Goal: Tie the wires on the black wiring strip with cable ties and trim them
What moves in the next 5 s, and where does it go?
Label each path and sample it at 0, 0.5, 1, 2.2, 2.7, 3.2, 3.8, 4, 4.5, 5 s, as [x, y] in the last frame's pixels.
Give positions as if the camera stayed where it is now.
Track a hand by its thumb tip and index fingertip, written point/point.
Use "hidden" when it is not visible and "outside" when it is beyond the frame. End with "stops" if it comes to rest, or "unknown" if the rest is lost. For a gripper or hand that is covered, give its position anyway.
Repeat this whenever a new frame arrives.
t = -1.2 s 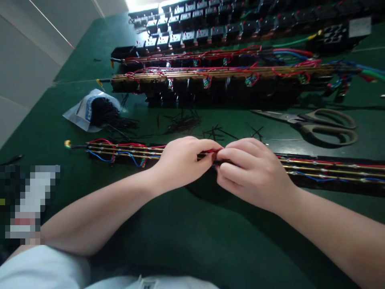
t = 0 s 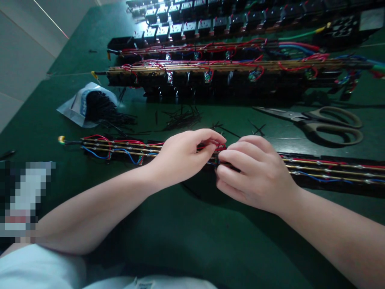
black cable tie: [217, 157] [218, 156] [221, 153] [220, 152] hidden hidden hidden hidden hidden [224, 149]
left hand: [212, 144]/[224, 142] [210, 145]/[219, 148] [210, 146]/[217, 151] [211, 147]/[220, 150] [219, 151]/[226, 150] [213, 147]/[223, 150] [218, 149]/[222, 152] [216, 150]/[220, 153] stops
right hand: [214, 166]/[224, 177] [219, 159]/[224, 168] [224, 152]/[225, 154] [225, 152]/[224, 154] [227, 149]/[225, 152] [231, 150]/[226, 153] [232, 148]/[227, 154] [229, 149]/[225, 155] [230, 151]/[222, 157] [234, 149]/[225, 156]

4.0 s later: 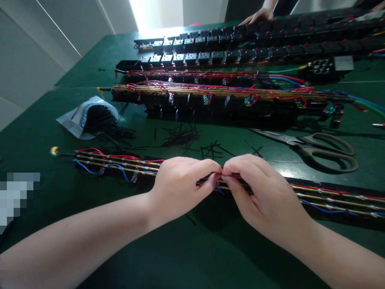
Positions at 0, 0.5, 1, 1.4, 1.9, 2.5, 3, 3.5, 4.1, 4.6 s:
black cable tie: hidden hidden [222, 172] [222, 171] [220, 160] [220, 156] [220, 156] [221, 158] [221, 158] [218, 158]
left hand: [214, 172]/[217, 175] [213, 172]/[218, 174] [211, 173]/[217, 175] [214, 173]/[217, 171] [216, 165]/[219, 167] [217, 160]/[219, 163] [217, 163]/[218, 165] stops
right hand: [227, 172]/[223, 178] [228, 174]/[220, 181] [231, 173]/[223, 180] [229, 174]/[221, 180] [221, 171]/[223, 160] [220, 172]/[221, 168] [228, 174]/[221, 173] [228, 173]/[221, 173] [226, 179]/[219, 172] [225, 180]/[220, 175]

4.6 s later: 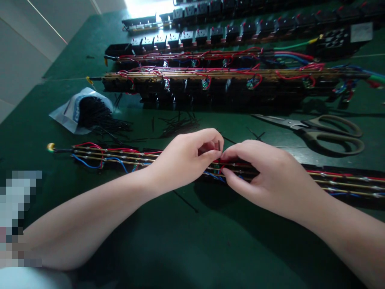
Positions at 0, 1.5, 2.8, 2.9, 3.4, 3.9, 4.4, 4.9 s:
left hand: [217, 152]/[219, 154] [216, 150]/[222, 152] [217, 148]/[220, 153] [217, 148]/[219, 153] [217, 147]/[219, 150] [215, 149]/[220, 151] [196, 212]/[199, 220] [195, 210]/[194, 208]
right hand: [227, 168]/[221, 164] [227, 160]/[221, 162] [226, 162]/[222, 166] [227, 162]/[222, 166] [227, 162]/[218, 163] [228, 162]/[219, 164] stops

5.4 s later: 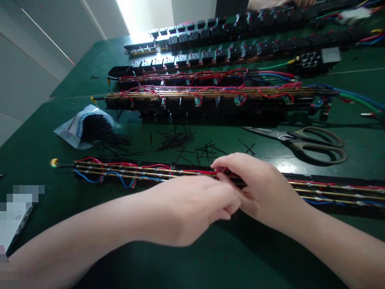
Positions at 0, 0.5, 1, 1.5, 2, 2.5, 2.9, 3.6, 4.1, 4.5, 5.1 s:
black cable tie: hidden [216, 162] [220, 168] [221, 166] [221, 164] [218, 162] [218, 165] [216, 170] [214, 180] [211, 205] [212, 193]
left hand: [219, 210]/[218, 218] [216, 167]/[212, 162] [216, 173]/[215, 167] [216, 173]/[218, 167] [216, 173]/[218, 160] [216, 174]/[220, 158] [213, 172]/[222, 155] [209, 165]/[219, 167] [202, 190]/[211, 192] [207, 193]/[212, 197] [209, 193]/[209, 193]
right hand: [222, 173]/[213, 173] [223, 166]/[217, 164] [230, 154]/[227, 157] [231, 158]/[230, 157] [230, 161]/[228, 161] [225, 164]/[221, 166] [222, 166]/[217, 169] [223, 172]/[218, 176] [220, 171]/[217, 176] [219, 173]/[214, 178] [220, 177]/[217, 179]

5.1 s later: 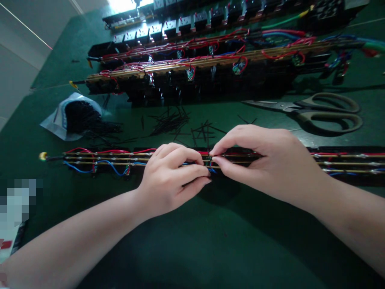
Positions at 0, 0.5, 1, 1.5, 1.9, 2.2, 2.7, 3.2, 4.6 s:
right hand: [218, 155]/[214, 158] [214, 163]/[208, 167] [215, 165]/[208, 170] [214, 164]/[208, 171] [213, 165]/[210, 172] [213, 167]/[212, 174] [214, 168]/[211, 176] [215, 168]/[212, 177] [215, 169]/[205, 166]

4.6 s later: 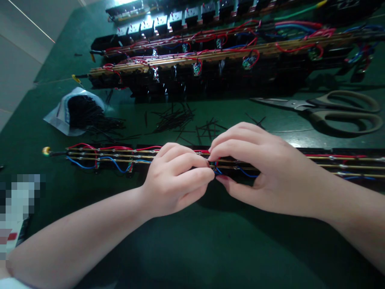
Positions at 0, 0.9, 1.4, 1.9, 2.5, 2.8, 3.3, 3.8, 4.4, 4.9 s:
left hand: [208, 174]/[211, 177] [211, 178]/[212, 182] [213, 181]/[215, 183] [211, 183]/[211, 189] [210, 174]/[217, 174] [211, 172]/[215, 172] [212, 171]/[211, 172] [213, 174]/[212, 173] [210, 184]/[214, 190] [215, 184]/[218, 186]
right hand: [222, 169]/[211, 166] [217, 169]/[213, 167] [217, 170]/[215, 169] [220, 164]/[218, 171] [218, 165]/[217, 171] [219, 165]/[218, 171] [217, 167]/[216, 170] [218, 168]/[217, 169] [219, 168]/[216, 171] [224, 166]/[223, 174]

